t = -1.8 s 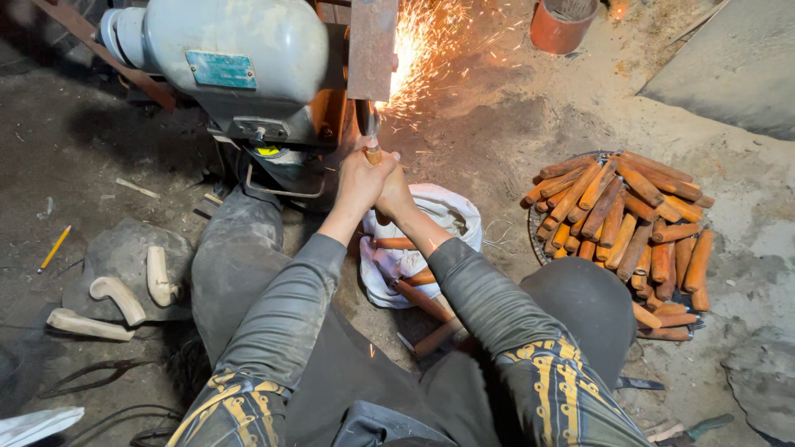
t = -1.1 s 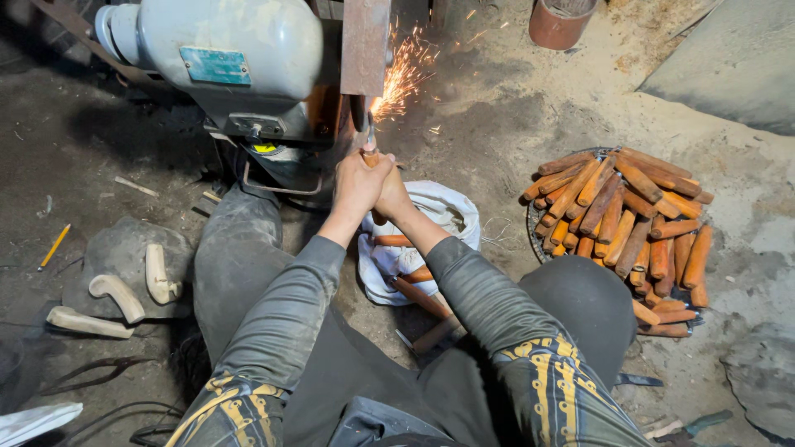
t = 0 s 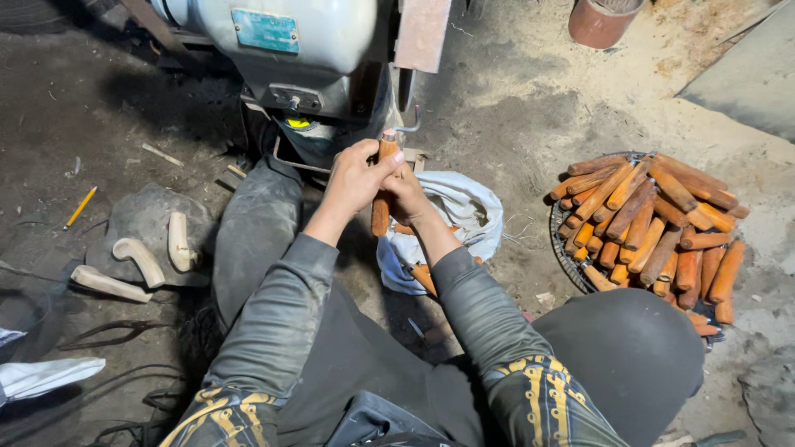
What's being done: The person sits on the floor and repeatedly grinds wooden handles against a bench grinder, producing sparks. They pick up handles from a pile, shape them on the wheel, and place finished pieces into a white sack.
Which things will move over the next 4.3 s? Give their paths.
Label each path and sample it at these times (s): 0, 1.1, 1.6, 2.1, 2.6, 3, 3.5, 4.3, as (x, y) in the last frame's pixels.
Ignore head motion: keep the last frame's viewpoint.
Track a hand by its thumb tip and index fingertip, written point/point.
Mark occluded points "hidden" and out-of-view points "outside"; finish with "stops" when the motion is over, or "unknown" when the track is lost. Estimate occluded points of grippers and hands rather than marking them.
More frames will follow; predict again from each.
wooden-handled hook blade tool: (384, 186) (381, 177) (376, 179) (375, 182) (369, 178) (376, 168) (371, 174) (378, 187)
left hand: (400, 156)/(389, 157) (396, 135)/(391, 145) (389, 138)/(386, 148) (390, 150)/(381, 140) (383, 139)/(382, 149) (386, 135)/(381, 152) (388, 137)/(380, 131) (394, 149)/(387, 156)
right hand: (377, 178)/(368, 169) (370, 143)/(371, 146) (364, 148)/(365, 148) (358, 168)/(361, 173) (353, 155)/(352, 164) (363, 146)/(368, 148) (355, 148)/(350, 144) (362, 167)/(367, 176)

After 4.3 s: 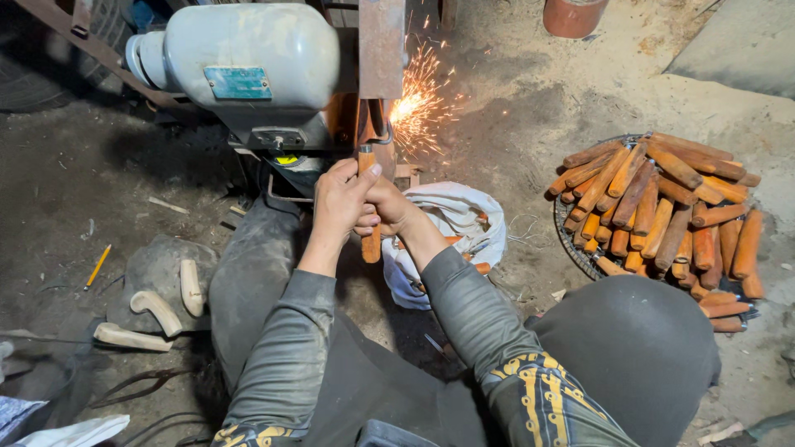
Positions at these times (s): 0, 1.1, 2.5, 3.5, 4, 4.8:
wooden-handled hook blade tool: (369, 205) (760, 325) hidden hidden (760, 296) (760, 296)
wooden-handled hook blade tool: hidden (449, 299) (469, 268) (446, 173) (441, 169) (441, 165)
left hand: (376, 167)/(372, 175) (445, 271)/(437, 290) (467, 219)/(472, 227) (463, 154)/(468, 171) (457, 151)/(463, 162) (454, 147)/(464, 159)
right hand: (351, 189)/(358, 197) (756, 301)/(764, 316) (722, 239)/(714, 238) (428, 193)/(441, 176) (426, 196)/(441, 172) (423, 190)/(438, 165)

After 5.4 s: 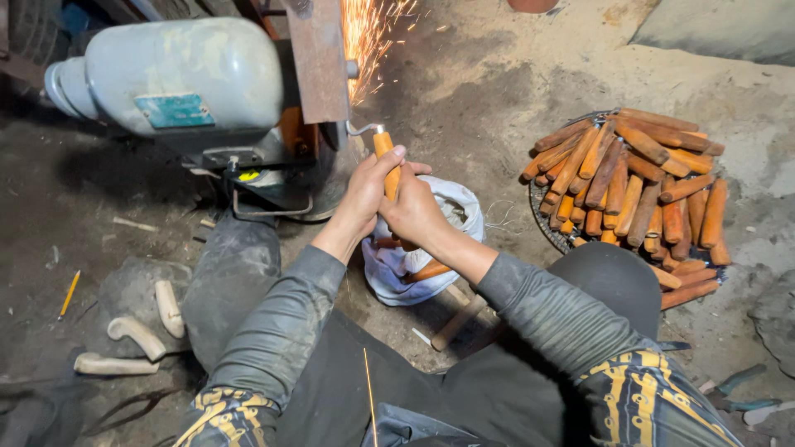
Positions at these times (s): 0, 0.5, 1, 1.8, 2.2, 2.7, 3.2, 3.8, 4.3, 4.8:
wooden-handled hook blade tool: (389, 168) (389, 164) (387, 163) (391, 163) (390, 157) (390, 162) (393, 154) (390, 162) (392, 148) (391, 151)
left hand: (398, 150)/(413, 163) (401, 147)/(411, 162) (397, 146)/(411, 156) (403, 142)/(411, 156) (401, 141)/(414, 153) (401, 143)/(415, 154) (403, 137)/(414, 150) (402, 144)/(414, 156) (402, 130)/(412, 143) (403, 134)/(414, 145)
right hand: (374, 197)/(390, 170) (374, 194)/(392, 166) (372, 190)/(386, 169) (378, 190)/(397, 162) (379, 188)/(393, 165) (378, 191)/(396, 163) (379, 182)/(393, 156) (381, 191)/(399, 163) (381, 176)/(393, 154) (380, 181)/(393, 157)

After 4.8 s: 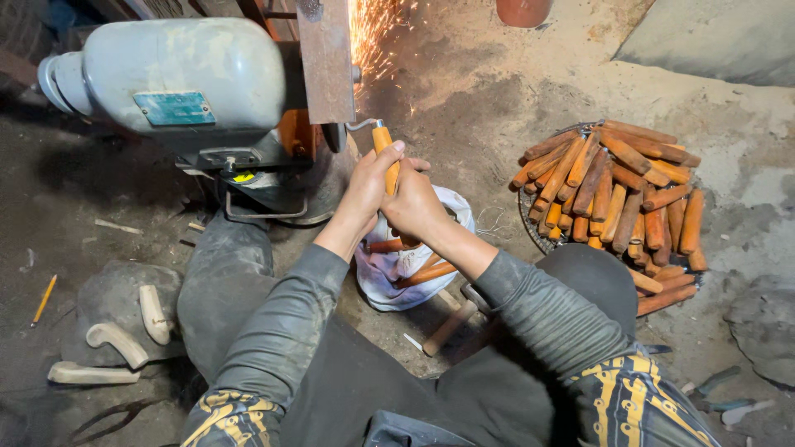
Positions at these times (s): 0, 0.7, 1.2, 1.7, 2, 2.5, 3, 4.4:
wooden-handled hook blade tool: (386, 161) (386, 163) (388, 157) (387, 159) (384, 179) (381, 209) (376, 198) (369, 194)
left hand: (398, 145)/(409, 156) (398, 143)/(410, 158) (399, 140)/(410, 151) (399, 141)/(402, 154) (397, 159)/(404, 167) (382, 172)/(391, 179) (379, 164)/(386, 178) (372, 167)/(378, 173)
right hand: (375, 190)/(388, 166) (376, 190)/(391, 164) (377, 182)/(387, 170) (376, 184)/(393, 166) (369, 205)/(377, 185) (365, 208)/(369, 216) (357, 196)/(365, 200) (351, 196)/(356, 198)

